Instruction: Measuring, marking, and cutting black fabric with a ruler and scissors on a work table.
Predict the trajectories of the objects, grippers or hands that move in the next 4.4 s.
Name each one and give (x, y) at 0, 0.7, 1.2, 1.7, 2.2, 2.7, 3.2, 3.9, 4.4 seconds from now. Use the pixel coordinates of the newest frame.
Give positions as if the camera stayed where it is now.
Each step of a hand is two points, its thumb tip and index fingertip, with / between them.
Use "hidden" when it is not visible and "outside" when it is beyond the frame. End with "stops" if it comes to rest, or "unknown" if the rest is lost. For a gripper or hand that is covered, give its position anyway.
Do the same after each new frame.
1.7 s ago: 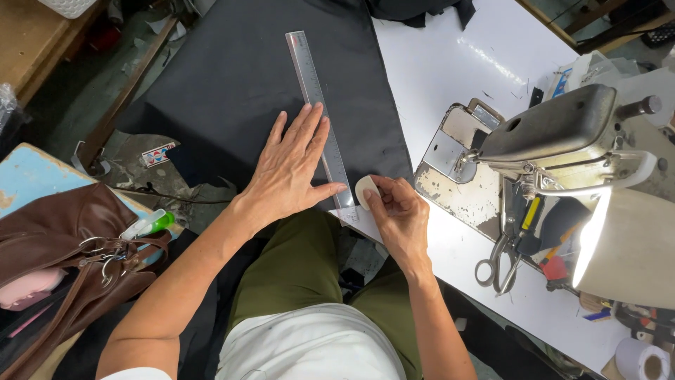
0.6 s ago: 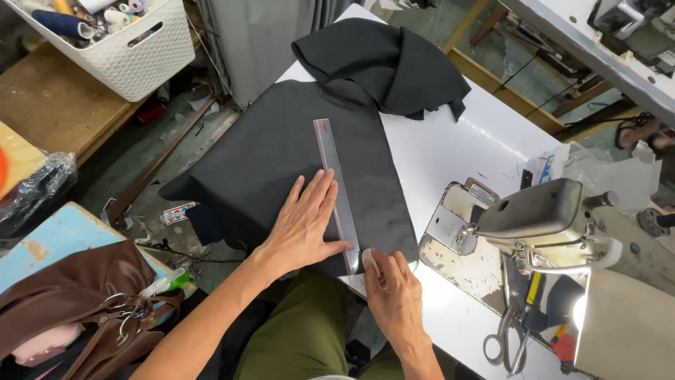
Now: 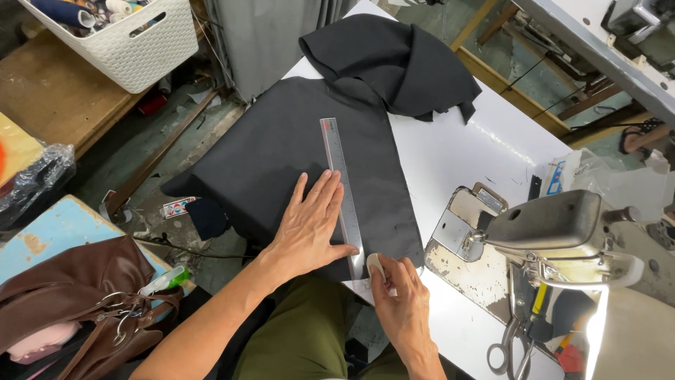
clear straight ruler: (343, 198) (334, 216) (337, 218) (329, 173) (330, 176) (330, 176) (330, 176) (385, 238) (400, 255)
white tailor's chalk: (374, 265) (349, 173) (354, 210) (355, 209) (355, 211) (335, 118) (362, 201) hidden hidden
flat black fabric sheet: (301, 175) (296, 191) (298, 213) (300, 219) stops
left hand: (358, 251)/(340, 183) (356, 270)/(339, 203) (355, 265)/(335, 195) (344, 216)/(323, 154) (344, 215)/(324, 152) (346, 221)/(326, 157) (348, 234)/(331, 169) (380, 286)/(393, 225) (386, 289)/(401, 222)
right hand: (374, 269)/(378, 259) (352, 176)/(354, 170) (358, 214)/(357, 210) (358, 213)/(357, 210) (358, 214)/(358, 210) (338, 122)/(339, 117) (357, 200)/(369, 225) (385, 300)/(406, 299) (404, 324)/(420, 331)

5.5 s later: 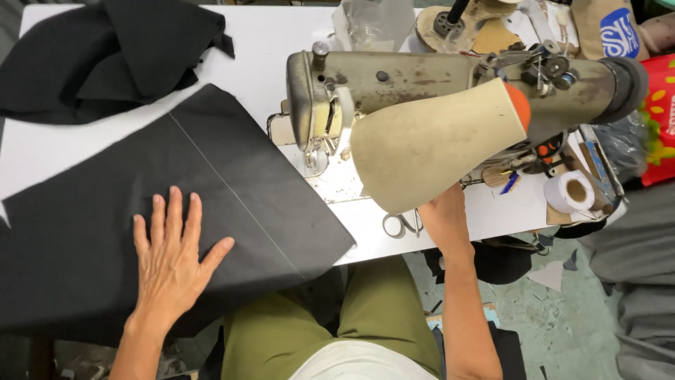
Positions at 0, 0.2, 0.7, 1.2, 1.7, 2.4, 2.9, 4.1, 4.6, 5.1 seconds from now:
large metal scissors: (400, 222) (400, 222) (400, 222) (388, 204) (384, 308) (342, 304) (340, 297) (318, 280) (320, 278) (295, 260)
flat black fabric sheet: (163, 222) (154, 216) (156, 214) (135, 221) stops
left hand: (227, 244)/(193, 196) (216, 235)/(178, 191) (216, 232)/(175, 193) (207, 217)/(168, 184) (236, 240)/(200, 203) (236, 243)/(201, 205) (237, 243)/(200, 205) (236, 244)/(198, 205) stops
right hand: (420, 188)/(421, 177) (408, 215)/(399, 196) (408, 230)/(409, 207) (419, 243)/(427, 248) (440, 323)/(426, 338) (385, 338)/(380, 338) (379, 339)/(378, 335) (354, 325)/(358, 320) (354, 325)/(359, 320) (331, 303)/(337, 300)

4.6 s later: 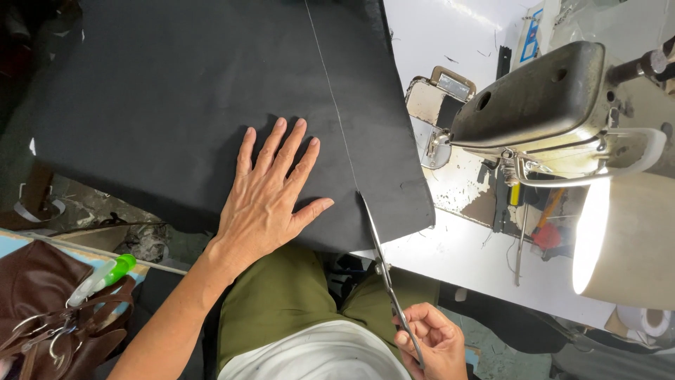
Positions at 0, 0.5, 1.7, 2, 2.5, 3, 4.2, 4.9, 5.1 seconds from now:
large metal scissors: (383, 269) (376, 244) (381, 284) (378, 263) (374, 256) (368, 239) (349, 202) (341, 165) (334, 149)
flat black fabric sheet: (232, 118) (232, 118) (252, 161) (236, 163) stops
left hand: (332, 199)/(318, 140) (331, 201)/(317, 138) (298, 181)/(286, 137) (289, 165)/(274, 121) (289, 166)/(274, 122) (288, 167)/(271, 122) stops
right hand: (394, 330)/(397, 325) (390, 303)/(391, 300) (396, 337)/(397, 336) (395, 320)/(392, 315) (393, 315)/(391, 311) (385, 295)/(385, 291) (370, 249)/(369, 253) (366, 202)/(362, 211) (358, 188)/(355, 196)

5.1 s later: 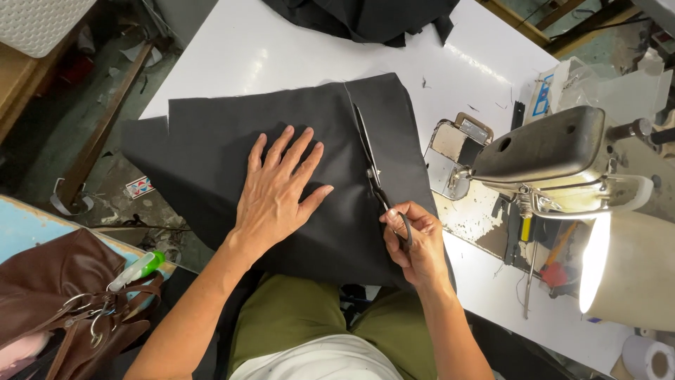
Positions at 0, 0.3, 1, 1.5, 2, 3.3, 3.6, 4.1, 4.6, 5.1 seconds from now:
large metal scissors: (373, 174) (372, 173) (370, 148) (366, 139) (380, 147) (487, 236) stops
flat black fabric sheet: (293, 176) (293, 176) (293, 176) (293, 176) (293, 176) (179, 309) (220, 357) stops
narrow black fabric strip: hidden hidden hidden hidden (395, 176) (401, 191) (399, 205) (371, 285) (390, 332) (392, 334)
black garment panel with pocket: (361, 17) (361, 17) (361, 17) (361, 17) (361, 17) (361, 17) (361, 17) outside (342, 98) (366, 150)
left hand: (331, 187)/(321, 149) (332, 187)/(322, 148) (331, 185)/(321, 149) (331, 185)/(322, 149) (329, 187)/(319, 150) (219, 341)/(216, 351) (358, 190)/(371, 179) (413, 60)/(408, 28) (328, 170)/(354, 170) (388, 227)/(389, 219)
right hand: (389, 210)/(385, 218) (386, 209)/(385, 216) (386, 176)/(381, 189) (380, 167)/(378, 179) (401, 177)/(392, 190) (377, 300)/(405, 248) (426, 296)/(407, 280) (438, 351)/(423, 329) (429, 325)/(419, 309) (432, 320)/(423, 308)

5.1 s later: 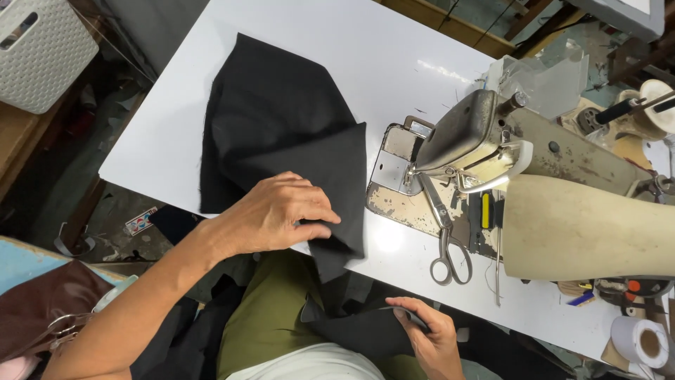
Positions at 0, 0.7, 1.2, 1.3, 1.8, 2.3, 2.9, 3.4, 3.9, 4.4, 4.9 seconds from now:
narrow black fabric strip: (361, 330) (349, 342) (347, 344) (347, 344) (348, 327) (331, 317) (295, 275) (320, 278) (310, 259) (300, 238) (276, 203)
black garment panel with pocket: (285, 148) (291, 152) (227, 127) (306, 77) (275, 147) (269, 145) (262, 158) (270, 148) stops
left hand: (331, 221)/(332, 214) (268, 99)/(240, 97) (317, 82)/(328, 28) (319, 163)/(347, 104) (274, 166)/(272, 134) (303, 156)/(295, 115) (291, 157)/(287, 117) (343, 226)/(344, 179) (315, 233)/(319, 211) (288, 215)/(294, 205) (263, 170)/(270, 155)
right hand: (399, 314)/(389, 303) (379, 321)/(363, 312) (378, 320)/(363, 309) (377, 321)/(363, 311) (375, 309)/(374, 291) (367, 292)/(353, 278) (331, 237)/(319, 206) (369, 246)/(367, 247) (365, 252)/(378, 212) (369, 233)/(371, 216) (363, 186)/(365, 175)

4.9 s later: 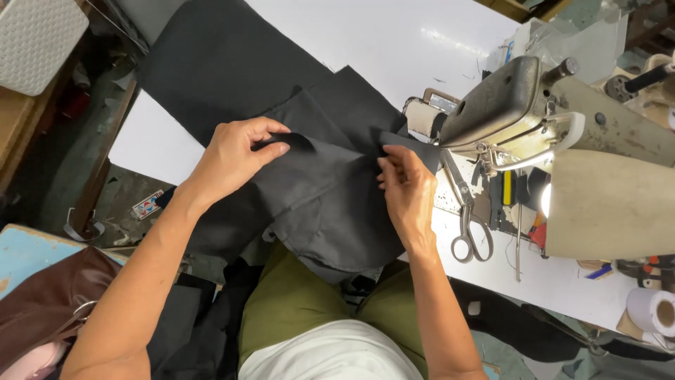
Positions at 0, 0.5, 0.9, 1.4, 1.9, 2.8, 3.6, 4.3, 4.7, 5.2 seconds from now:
large metal scissors: (467, 204) (467, 204) (465, 199) (466, 207) (479, 245) (405, 246) (404, 246) (402, 248) (464, 268) (485, 225)
narrow black fabric strip: (301, 179) (299, 157) (294, 201) (294, 201) (294, 201) (294, 201) (294, 201) (294, 201) (294, 201) (294, 181)
left hand: (281, 146)/(287, 130) (280, 157)/(282, 129) (312, 154)/(327, 139) (367, 157)/(359, 162) (366, 173)/(369, 169) (362, 190)/(374, 169) (357, 200)/(370, 176) (356, 200)/(369, 178) (359, 192)/(370, 180) (345, 199)/(342, 210)
right hand: (384, 160)/(386, 148) (328, 195)/(336, 155) (461, 232)/(463, 218) (471, 254)/(476, 238) (478, 291)/(478, 290) (408, 302)/(446, 308) (400, 298)/(450, 300) (397, 299)/(445, 302) (451, 317)/(476, 329) (470, 266)/(494, 286)

